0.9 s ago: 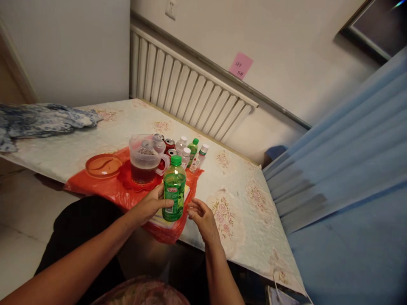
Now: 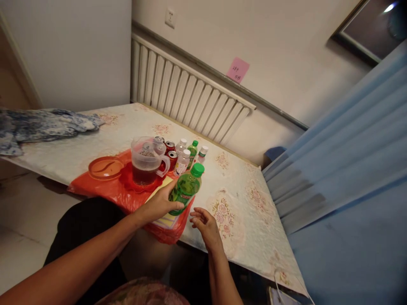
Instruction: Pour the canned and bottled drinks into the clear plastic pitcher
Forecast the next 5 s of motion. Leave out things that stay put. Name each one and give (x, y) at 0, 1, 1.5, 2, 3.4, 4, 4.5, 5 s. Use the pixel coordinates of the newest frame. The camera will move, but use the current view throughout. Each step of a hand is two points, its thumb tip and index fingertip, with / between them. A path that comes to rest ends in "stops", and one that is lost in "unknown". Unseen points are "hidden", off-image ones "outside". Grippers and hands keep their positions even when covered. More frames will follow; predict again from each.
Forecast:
green tea bottle with green cap: (186, 189) (180, 205) (178, 212) (184, 206) (218, 182) (211, 169) stops
left hand: (183, 203)/(186, 180) (182, 220)/(184, 189) (183, 222)/(186, 189) (185, 221)/(188, 188) (174, 197)/(176, 194) stops
right hand: (192, 218)/(194, 210) (190, 220)/(190, 215) (190, 222)/(188, 216) (194, 218)/(194, 210) (217, 183)/(221, 178) (210, 171)/(214, 167) (205, 174)/(212, 172) (204, 175)/(209, 173)

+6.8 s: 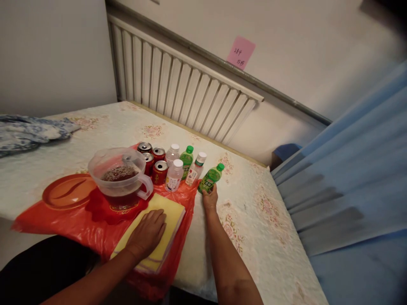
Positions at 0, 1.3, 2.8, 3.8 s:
green tea bottle with green cap: (211, 179) (210, 179) (195, 180) (195, 180)
right hand: (203, 189)/(210, 182) (202, 190)/(210, 183) (194, 221)/(191, 213) (202, 167)/(207, 159)

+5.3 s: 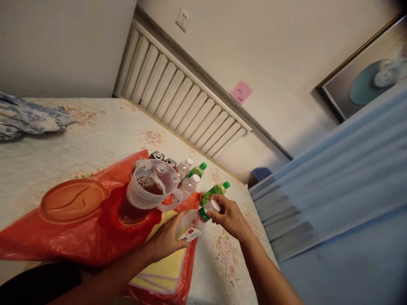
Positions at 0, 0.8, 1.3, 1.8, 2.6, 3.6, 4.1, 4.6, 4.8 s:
clear bottle with white label and green neck band: (196, 221) (192, 229) (193, 232) (191, 235) (183, 239) (173, 198) (166, 198) stops
white bottle cap: (215, 205) hidden hidden hidden hidden (171, 231) stops
clear plastic pitcher: (150, 186) (150, 186) (150, 186) (150, 186) (148, 189) (218, 202) (214, 214) (211, 211) (211, 211)
left hand: (184, 242)/(185, 212) (179, 248)/(182, 218) (175, 255)/(183, 220) (174, 261)/(182, 226) (159, 277)/(175, 238) (157, 221)/(163, 197) (154, 214)/(158, 196) unknown
right hand: (207, 211)/(207, 205) (195, 210)/(195, 214) (173, 236)/(180, 230) (189, 201)/(186, 202) (180, 183)/(178, 201) (256, 181)/(263, 201) (247, 184)/(254, 208) (239, 178)/(247, 201) (238, 177)/(246, 199)

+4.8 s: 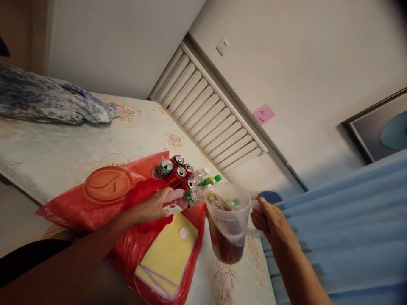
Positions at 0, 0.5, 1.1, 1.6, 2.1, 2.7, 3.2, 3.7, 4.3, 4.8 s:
clear bottle with white label and green neck band: (180, 201) (180, 201) (180, 201) (179, 201) (179, 202) (179, 203) (179, 203) (179, 203) (180, 195) (163, 171)
clear plastic pitcher: (228, 223) (228, 222) (230, 223) (230, 224) (232, 225) (233, 226) (233, 226) (226, 225) (216, 225) (191, 199)
left hand: (171, 213)/(175, 196) (171, 213)/(175, 196) (172, 213)/(174, 195) (172, 213)/(175, 196) (172, 212)/(175, 198) (171, 212)/(175, 198) (171, 211)/(174, 199) (170, 213)/(174, 199) (169, 208)/(174, 193) (164, 185)/(157, 167)
right hand: (259, 196)/(263, 219) (257, 194)/(263, 218) (257, 194)/(262, 216) (258, 194)/(265, 216) (259, 195)/(267, 217) (259, 196)/(267, 218) (259, 196)/(267, 217) (255, 201)/(263, 225) (253, 211)/(252, 233) (234, 200)/(228, 218)

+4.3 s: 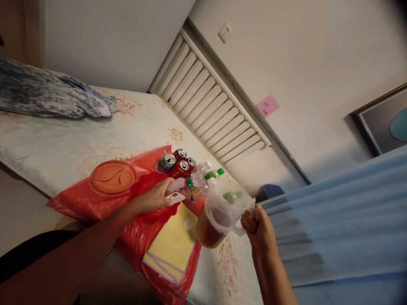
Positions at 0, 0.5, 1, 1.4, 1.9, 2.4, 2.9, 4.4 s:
clear bottle with white label and green neck band: (183, 188) (166, 164) (148, 154) (150, 156) (169, 193) (197, 230) (205, 223) (206, 222)
white bottle cap: (188, 224) (188, 224) (188, 224) (188, 224) (188, 225) (210, 222) (237, 220) (233, 214)
clear plastic pitcher: (220, 216) (195, 191) (175, 180) stops
left hand: (173, 201)/(177, 186) (168, 178)/(160, 161) (154, 168)/(139, 152) (154, 173)/(140, 156) (166, 213)/(156, 188) (186, 246)/(189, 218) (193, 237)/(196, 215) (193, 235)/(196, 215)
right hand: (256, 203)/(255, 224) (237, 193)/(232, 209) (205, 187)/(200, 202) (208, 198)/(201, 200) (190, 227)/(194, 220) (199, 226)/(201, 223) (237, 226)/(234, 213) (232, 218)/(229, 209)

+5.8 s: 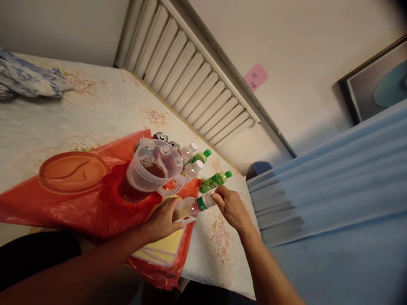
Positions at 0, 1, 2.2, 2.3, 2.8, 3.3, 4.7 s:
clear bottle with white label and green neck band: (193, 208) (194, 210) (225, 195) (223, 193) (222, 193) stops
white bottle cap: (216, 197) (215, 198) (242, 188) (239, 187) (237, 187) stops
left hand: (180, 221)/(183, 203) (182, 226)/(187, 201) (186, 223)/(188, 215) (186, 223)/(188, 215) (184, 226)/(187, 216) stops
right hand: (210, 193)/(213, 197) (185, 226)/(189, 211) (224, 198)/(225, 195) (222, 197)/(224, 193) (212, 199)/(215, 198) stops

